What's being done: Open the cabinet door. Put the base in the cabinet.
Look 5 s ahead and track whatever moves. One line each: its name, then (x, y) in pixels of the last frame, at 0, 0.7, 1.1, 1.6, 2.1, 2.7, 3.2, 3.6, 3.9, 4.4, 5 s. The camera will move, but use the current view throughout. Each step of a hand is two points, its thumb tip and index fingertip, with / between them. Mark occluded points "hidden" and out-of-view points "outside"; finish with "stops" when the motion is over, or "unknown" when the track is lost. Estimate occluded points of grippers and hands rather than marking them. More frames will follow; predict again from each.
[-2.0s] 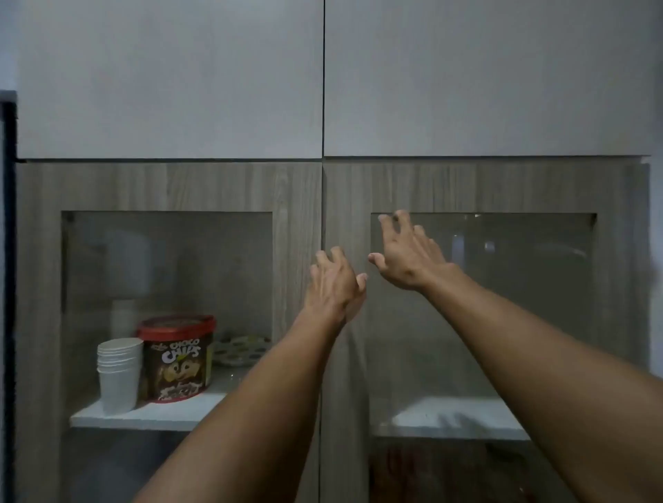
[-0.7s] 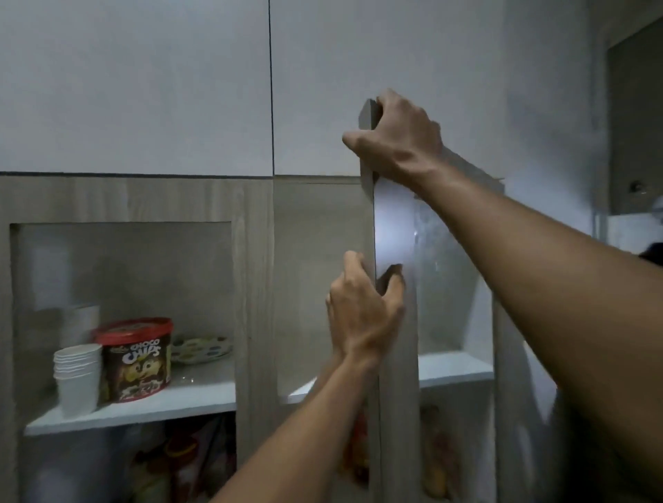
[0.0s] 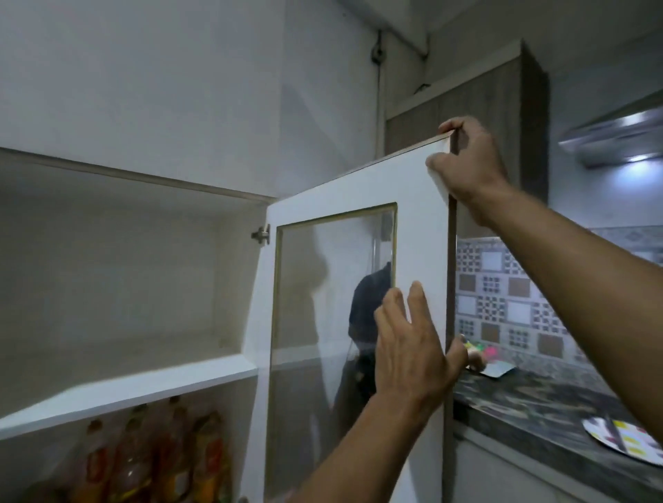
wood-framed glass cabinet door: (347, 353) (390, 349) (332, 353) stops
round black kettle base: hidden hidden hidden hidden hidden hidden hidden hidden outside (20, 386) (113, 376)
round black kettle base: hidden hidden hidden outside outside outside outside outside outside (136, 361) (167, 360)
left hand: (466, 334)/(422, 278) (510, 319)/(478, 286) (371, 337)/(352, 310) outside unknown
right hand: (429, 160)/(436, 135) (485, 229)/(497, 206) (371, 271)/(365, 253) outside outside unknown

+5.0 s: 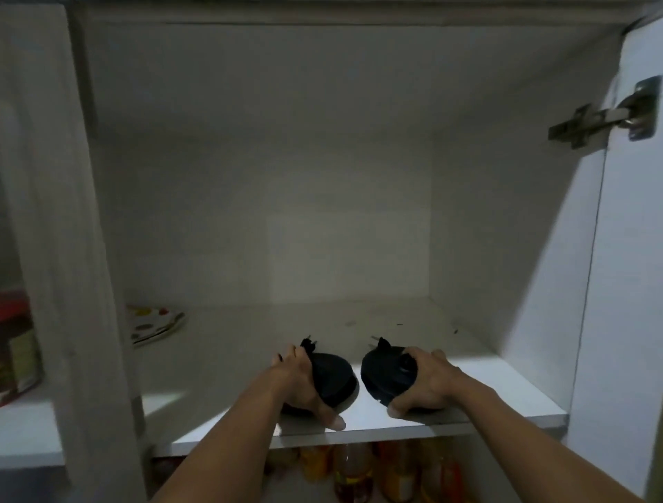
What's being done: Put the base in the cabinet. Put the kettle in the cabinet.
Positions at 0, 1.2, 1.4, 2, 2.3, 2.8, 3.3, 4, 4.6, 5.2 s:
round black kettle base: (397, 375) (407, 386) stops
steel kettle with black lid: hidden hidden hidden hidden hidden hidden hidden outside (446, 302) (395, 303)
left hand: (342, 419)/(303, 353) (220, 434)/(171, 381) outside unknown
right hand: (389, 417)/(400, 359) (260, 417)/(289, 353) outside/(73, 481) unknown

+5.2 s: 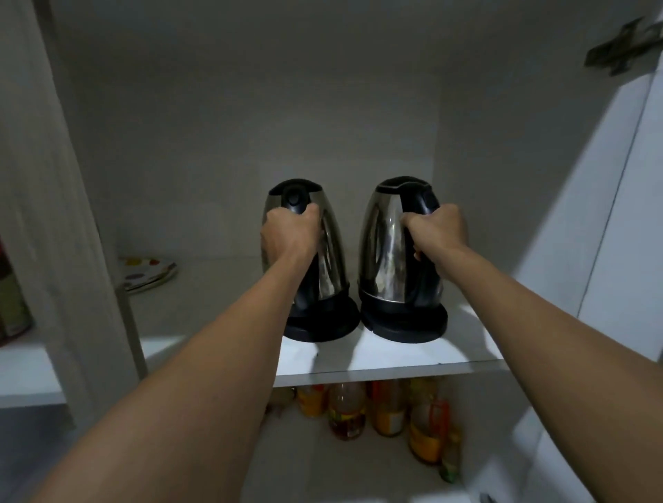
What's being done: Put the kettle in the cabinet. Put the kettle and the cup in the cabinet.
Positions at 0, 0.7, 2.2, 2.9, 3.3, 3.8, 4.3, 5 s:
round black kettle base: (321, 325) (321, 325) (325, 275) (324, 269) (318, 271) stops
round black kettle base: (404, 325) (404, 325) (376, 270) (375, 263) (378, 268) stops
steel kettle with black lid: (305, 252) (320, 258) (313, 231) stops
steel kettle with black lid: (401, 249) (416, 263) (382, 226) (381, 221) (377, 226) stops
left hand: (308, 202)/(309, 223) (329, 236)/(329, 240) (322, 260)/(302, 251) (319, 266)/(299, 266) (319, 284)/(303, 273) outside unknown
right hand: (406, 220)/(411, 228) (421, 232)/(426, 243) (372, 255)/(386, 258) (375, 265)/(397, 256) (386, 271)/(399, 266) (55, 466)/(87, 450) unknown

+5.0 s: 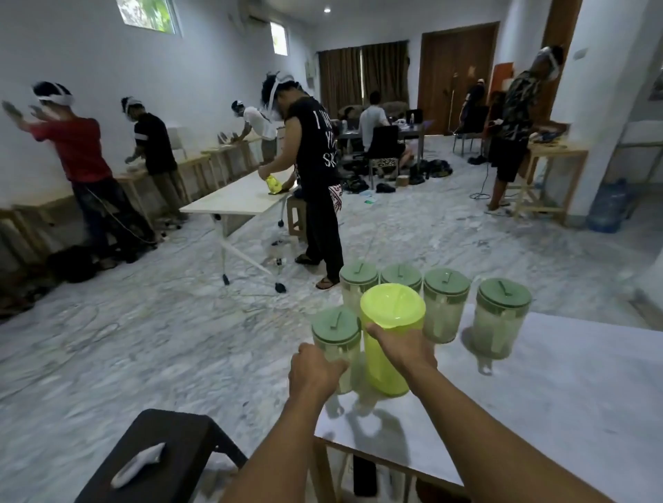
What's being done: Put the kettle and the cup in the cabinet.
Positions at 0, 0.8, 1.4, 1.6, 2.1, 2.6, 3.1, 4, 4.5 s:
large lime-green pitcher: (393, 337) (378, 346) hidden hidden hidden hidden hidden hidden hidden
small clear jug with green lid: (337, 347) (331, 349) outside hidden hidden hidden hidden hidden hidden
left hand: (348, 357)/(315, 354) (361, 352)/(357, 365) outside unknown
right hand: (366, 321)/(394, 331) (396, 336)/(382, 358) unknown

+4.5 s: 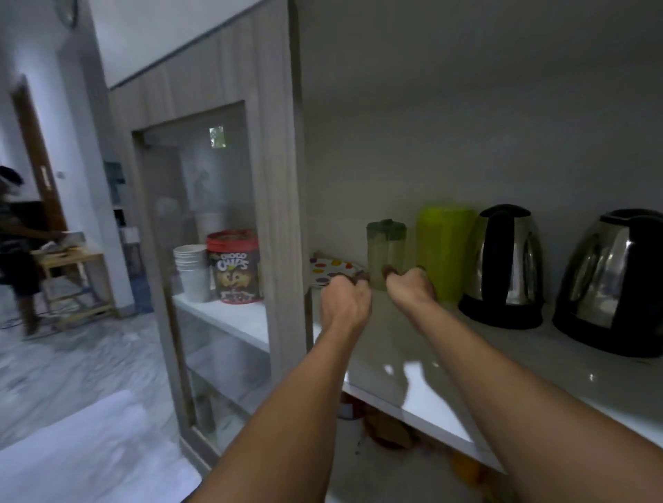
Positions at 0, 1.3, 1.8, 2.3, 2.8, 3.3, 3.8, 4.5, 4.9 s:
small clear jug with green lid: outside outside outside hidden hidden hidden (324, 336) (354, 267) (360, 262)
small clear jug with green lid: outside outside outside hidden hidden hidden (494, 399) (411, 279) (414, 271)
right hand: (386, 267)/(404, 278) outside outside unknown

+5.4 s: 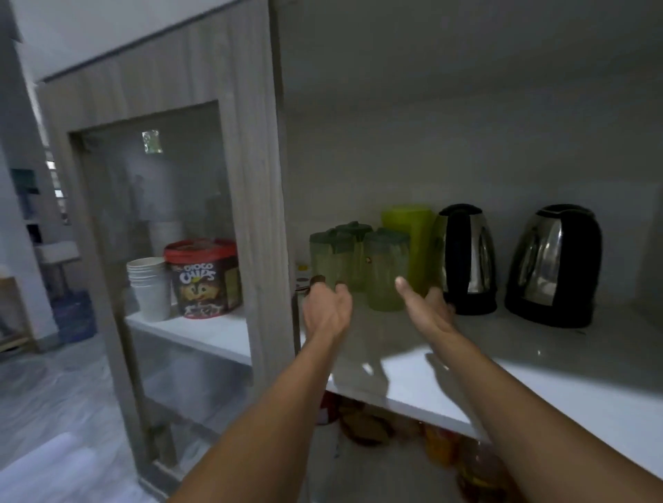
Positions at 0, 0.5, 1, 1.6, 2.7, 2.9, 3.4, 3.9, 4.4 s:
small clear jug with green lid: outside outside outside outside outside outside (451, 341) (480, 293) (519, 276)
small clear jug with green lid: outside outside outside outside hidden hidden (659, 411) (640, 319) (643, 295)
left hand: (337, 281)/(327, 288) outside unknown
right hand: (400, 278)/(425, 288) outside unknown

